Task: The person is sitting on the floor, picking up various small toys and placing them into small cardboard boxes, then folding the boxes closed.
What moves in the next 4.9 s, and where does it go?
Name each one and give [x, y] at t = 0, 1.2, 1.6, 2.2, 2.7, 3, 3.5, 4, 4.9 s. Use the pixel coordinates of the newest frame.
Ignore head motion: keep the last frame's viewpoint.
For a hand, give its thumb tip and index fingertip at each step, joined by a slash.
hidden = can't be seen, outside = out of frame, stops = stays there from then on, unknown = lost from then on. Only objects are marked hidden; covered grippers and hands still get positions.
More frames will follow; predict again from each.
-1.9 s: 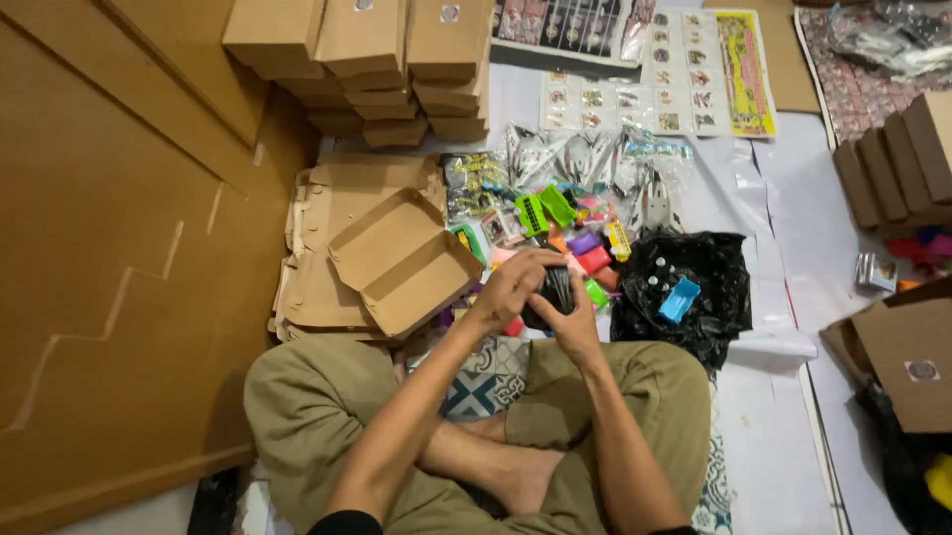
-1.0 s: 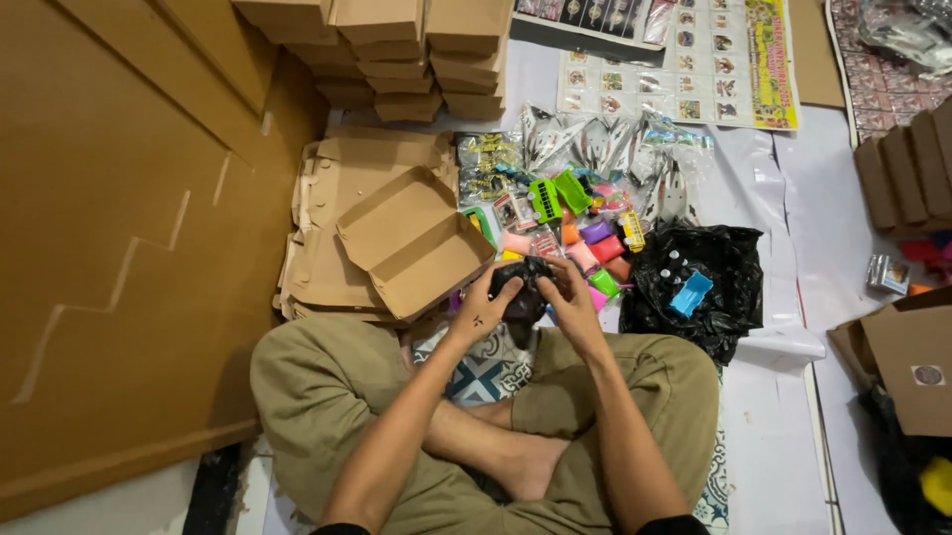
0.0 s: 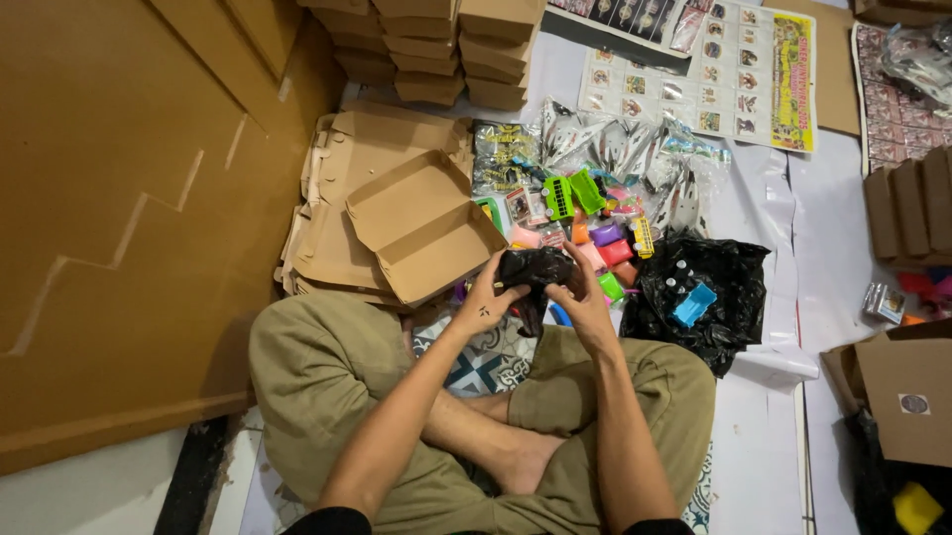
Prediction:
black plastic-wrapped bundle: [535, 272] [530, 277] [538, 276] [541, 274] [546, 272] [546, 278] [558, 276] [592, 271] [551, 276]
brown cardboard clamshell box: [425, 227] [425, 227] [425, 227] [425, 227] [425, 227] [425, 227] [425, 227] [428, 239] [492, 216]
left hand: [528, 286]/[517, 248] [526, 281]/[515, 262] [530, 277]/[512, 239] [529, 270]/[524, 258] [514, 259]/[517, 250] [551, 293]/[534, 273] [553, 290]/[537, 268] [404, 264]/[363, 243] [437, 238]/[418, 224]
right hand: [543, 289]/[566, 243] [546, 287]/[547, 274] [565, 278]/[572, 257] [558, 274]/[560, 265] [570, 272]/[566, 268] [569, 282]/[571, 275] [560, 284]/[568, 279] [595, 275]/[602, 275] [554, 291]/[578, 267]

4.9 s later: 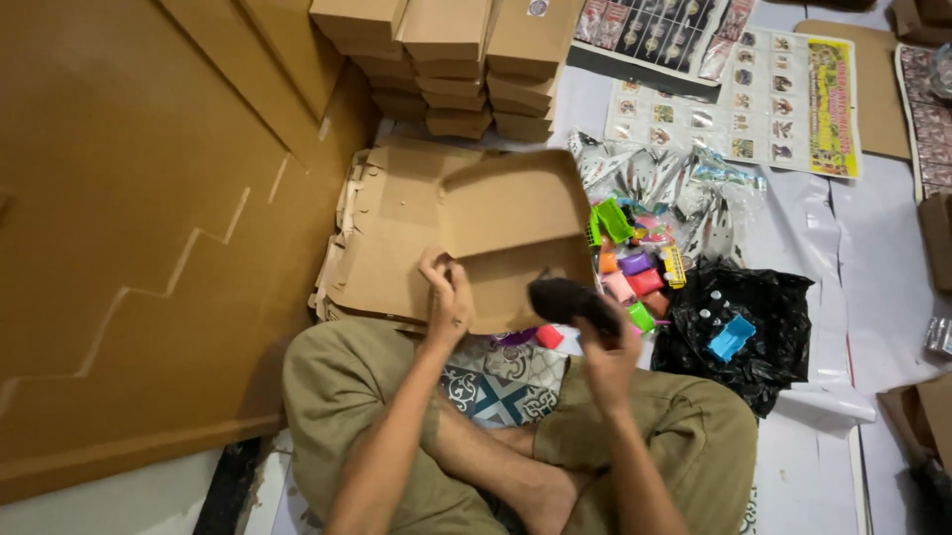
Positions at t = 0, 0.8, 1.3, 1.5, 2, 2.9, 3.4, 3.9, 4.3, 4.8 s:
black plastic-wrapped bundle: [573, 305] [539, 303] [546, 304] [546, 298] [487, 255] [484, 264] [481, 261] [478, 259] [481, 260] [504, 272]
brown cardboard clamshell box: [515, 242] [579, 291] [572, 285] [572, 279] [503, 227] [494, 237] [488, 234] [484, 233] [487, 234] [518, 246]
left hand: [459, 264]/[441, 250] [521, 292]/[525, 280] [526, 300]/[524, 283] [524, 299]/[520, 280] [475, 264]/[455, 245] [460, 273]/[449, 253] [457, 273]/[446, 253] [456, 272]/[445, 252] [459, 274]/[448, 253] [482, 279]/[476, 261]
right hand: [576, 320]/[600, 296] [567, 308]/[572, 293] [565, 314]/[590, 304] [561, 309]/[588, 287] [611, 295]/[619, 281] [491, 341]/[499, 330] [512, 326]/[515, 325] [537, 310]/[540, 301] [536, 312]/[549, 301] [542, 311]/[553, 296]

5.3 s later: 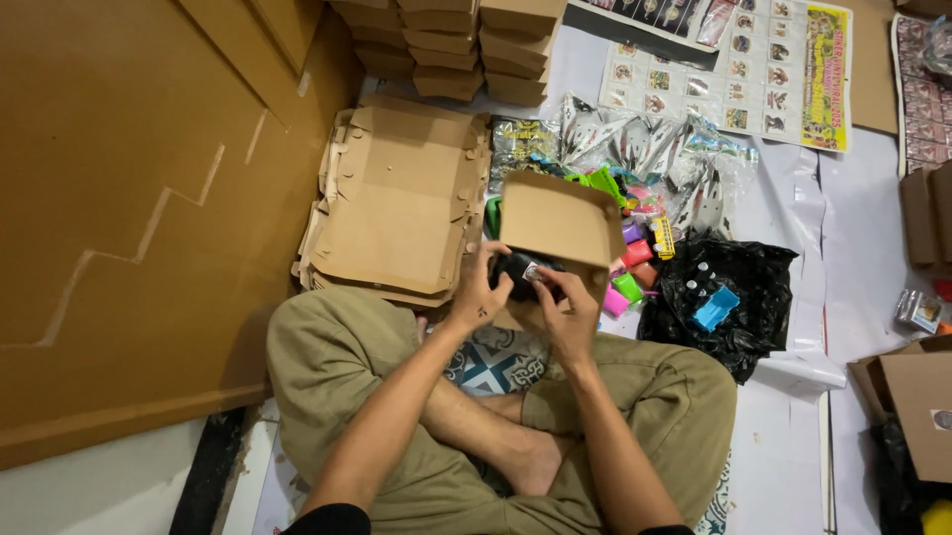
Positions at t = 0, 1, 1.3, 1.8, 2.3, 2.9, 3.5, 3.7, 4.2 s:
small white logo sticker: [531, 272] [533, 271] [536, 269] [532, 273] [542, 271] stops
left hand: [504, 273]/[506, 254] [503, 269]/[522, 257] [525, 283]/[528, 255] [521, 274]/[522, 247] stops
right hand: [534, 284]/[537, 270] [539, 284]/[540, 269] [538, 284]/[542, 268] [536, 283]/[537, 276] [546, 283]/[547, 276] [557, 279]/[561, 264] [548, 281]/[562, 260] stops

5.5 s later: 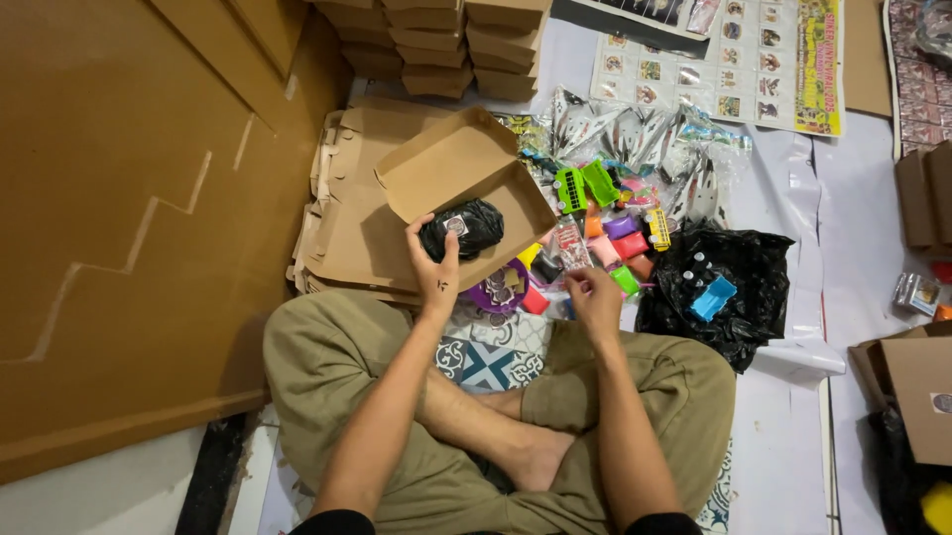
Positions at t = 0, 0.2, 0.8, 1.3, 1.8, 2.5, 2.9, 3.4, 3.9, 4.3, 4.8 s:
black plastic-wrapped bundle: [461, 230] [462, 230] [476, 236] [467, 234] [500, 251] [499, 267] [499, 268] [504, 280] hidden hidden hidden
brown cardboard clamshell box: [464, 199] [465, 199] [485, 203] [477, 202] [515, 223] [514, 229] [524, 255] [533, 273] [547, 263] [529, 253] [536, 244]
small white logo sticker: [455, 226] [455, 225] [470, 232] [458, 229] [494, 244] [489, 270] [493, 271] [498, 274] hidden hidden hidden
left hand: [455, 232]/[434, 216] [455, 232]/[435, 216] [466, 236]/[451, 219] [459, 234]/[441, 220] [493, 249]/[477, 229] [456, 210]/[443, 212] [450, 250]/[450, 221] [458, 246]/[473, 231] [478, 271]/[486, 211] [460, 236]/[464, 209] [464, 248]/[470, 205]
right hand: [563, 282]/[566, 277] [545, 300]/[539, 294] [558, 294]/[557, 285] [634, 258]/[692, 259] [599, 258]/[604, 230] [568, 264]/[585, 239] [585, 260]/[585, 245] [592, 259]/[589, 242] [609, 267]/[596, 256] [600, 277]/[598, 235] [602, 265]/[605, 235]

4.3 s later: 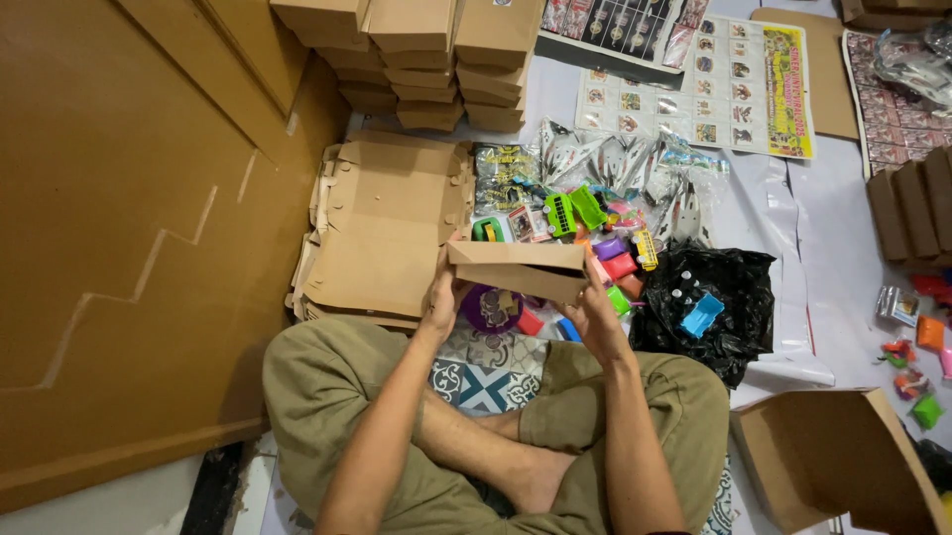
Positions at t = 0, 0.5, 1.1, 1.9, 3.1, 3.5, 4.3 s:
brown cardboard clamshell box: [519, 270] [525, 262] [528, 258] [531, 258] [534, 254] [536, 263] [537, 268]
left hand: [453, 255]/[456, 230] [456, 267]/[462, 226] [476, 267]/[466, 234] [484, 261]/[467, 225] [485, 266]/[470, 228] [488, 274]/[481, 243] [498, 275]/[470, 235]
right hand: [587, 290]/[584, 251] [589, 280]/[591, 252] [593, 278]/[603, 257] [597, 277]/[594, 260] [594, 275]/[595, 257] [601, 276]/[622, 254] [594, 278]/[614, 263]

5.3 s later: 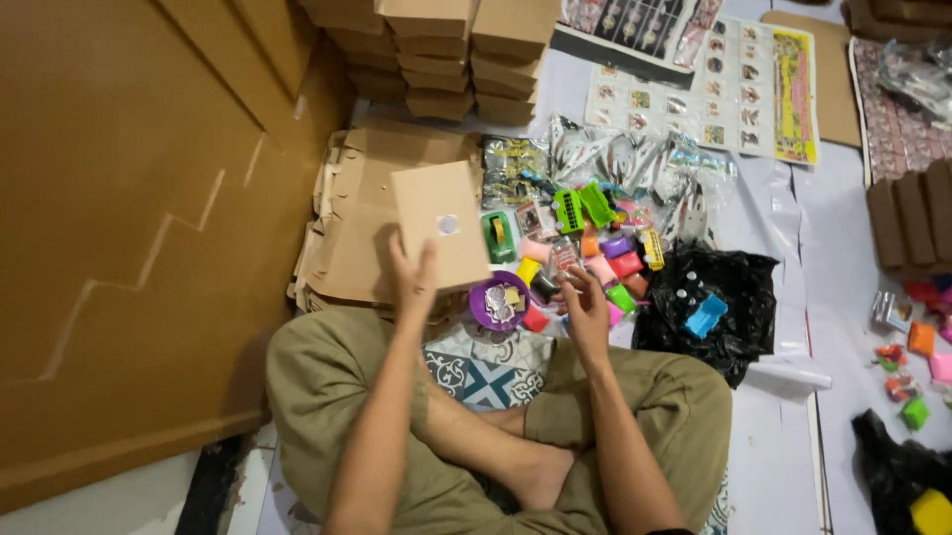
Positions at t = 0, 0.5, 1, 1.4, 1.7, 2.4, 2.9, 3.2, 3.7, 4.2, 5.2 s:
brown cardboard clamshell box: [442, 224] [416, 247] stops
strip of clear tape: hidden hidden hidden hidden hidden [511, 255] [512, 256] [515, 254] [517, 254] [550, 261] [545, 279]
left hand: [437, 236]/[404, 229] [466, 257]/[465, 252] [507, 236]/[506, 225] [507, 235]/[503, 219] [508, 237]/[505, 221] [509, 235]/[504, 217] [504, 237]/[503, 217] [504, 236]/[502, 216] [504, 237]/[503, 214] [531, 264]/[536, 256] [535, 283]/[530, 284]
right hand: [564, 285]/[570, 267] [514, 278]/[516, 275] [505, 251]/[507, 250] [504, 253]/[508, 255] [507, 255]/[507, 253] [508, 260]/[522, 248] [509, 260]/[523, 247] [509, 259]/[521, 247] [508, 262]/[520, 247] [550, 280]/[570, 256] [549, 292]/[557, 273]

